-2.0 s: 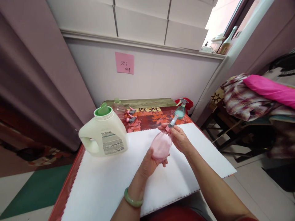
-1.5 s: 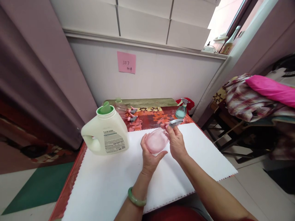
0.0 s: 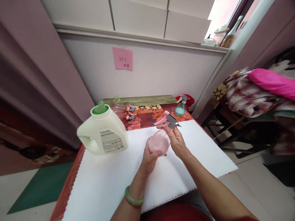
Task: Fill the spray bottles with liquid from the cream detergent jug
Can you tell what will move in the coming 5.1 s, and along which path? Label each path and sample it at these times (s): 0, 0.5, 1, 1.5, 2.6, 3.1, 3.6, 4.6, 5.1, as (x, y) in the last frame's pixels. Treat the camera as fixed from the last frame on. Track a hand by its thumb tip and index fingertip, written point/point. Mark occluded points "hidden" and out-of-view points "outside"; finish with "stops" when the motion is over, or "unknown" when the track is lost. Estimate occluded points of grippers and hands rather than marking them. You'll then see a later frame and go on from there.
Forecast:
pink spray bottle with grey trigger head: (159, 141) (159, 139) (187, 116) (188, 116) (190, 116) stops
clear pink spray bottle body: (121, 115) (121, 115) (121, 115) (121, 115) (121, 115) (140, 120) (150, 135) (191, 168) (187, 159)
grey and pink spray head with tube: (131, 117) (131, 117) (131, 117) (131, 117) (128, 119) (158, 116) (158, 115) (216, 128) (198, 123)
left hand: (162, 151)/(158, 137) (166, 150)/(152, 136) (162, 145)/(155, 139) (160, 144)/(154, 139) (154, 143)/(150, 137) (149, 140)/(138, 136) (147, 137)/(145, 133) (168, 150)/(183, 157) (186, 170)/(175, 147)
right hand: (166, 128)/(161, 127) (158, 144)/(164, 133) (185, 118)/(192, 110) (185, 118)/(192, 111) (126, 121)/(126, 117) (155, 119)/(156, 119) (186, 112)/(183, 110) (211, 129)/(201, 141) (191, 118)/(189, 132)

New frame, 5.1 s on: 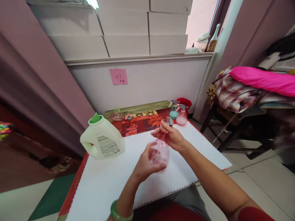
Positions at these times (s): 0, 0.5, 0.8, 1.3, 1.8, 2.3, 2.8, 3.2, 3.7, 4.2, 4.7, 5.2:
clear pink spray bottle body: (159, 153) (137, 153) (141, 138) (147, 134) stops
grey and pink spray head with tube: (169, 123) (170, 114) (169, 130) (172, 129) stops
cream detergent jug with green spout: (103, 140) (103, 140) (103, 140) (103, 140) (103, 140) (104, 141) (101, 138) (109, 148) (110, 151) (108, 147) (99, 146) (108, 141)
left hand: (163, 164)/(158, 146) (139, 156)/(136, 148) (148, 142)/(138, 134) (153, 142)/(140, 129) (144, 148)/(132, 138) (90, 149)/(83, 146) (86, 137)/(85, 139) (96, 143)/(93, 147) (85, 168)/(77, 165) (95, 167)/(89, 161) (93, 164)/(79, 159) (105, 158)/(94, 152)
right hand: (162, 119)/(166, 132) (166, 122)/(170, 122) (170, 134)/(171, 133) (170, 131)/(169, 126) (144, 140)/(150, 127) (148, 136)/(156, 126) (146, 143)/(150, 129) (126, 145)/(124, 136) (127, 146)/(123, 138) (129, 138)/(125, 131) (131, 129)/(128, 128) (137, 124)/(135, 122)

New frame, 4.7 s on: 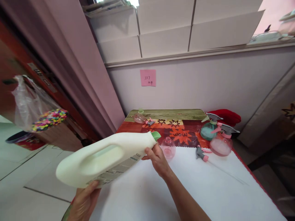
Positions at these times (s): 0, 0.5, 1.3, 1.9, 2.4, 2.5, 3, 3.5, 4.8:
cream detergent jug with green spout: (108, 158) (118, 154) (119, 151) (120, 148) (118, 147) (118, 148) (119, 147) stops
left hand: (99, 176)/(93, 160) (112, 171)/(107, 157) (115, 164)/(108, 150) (117, 162)/(111, 147) (115, 162)/(109, 147) stops
right hand: (145, 148)/(143, 142) (154, 141)/(154, 135) (156, 142)/(156, 136) (159, 140)/(158, 135) (159, 140)/(155, 136) stops

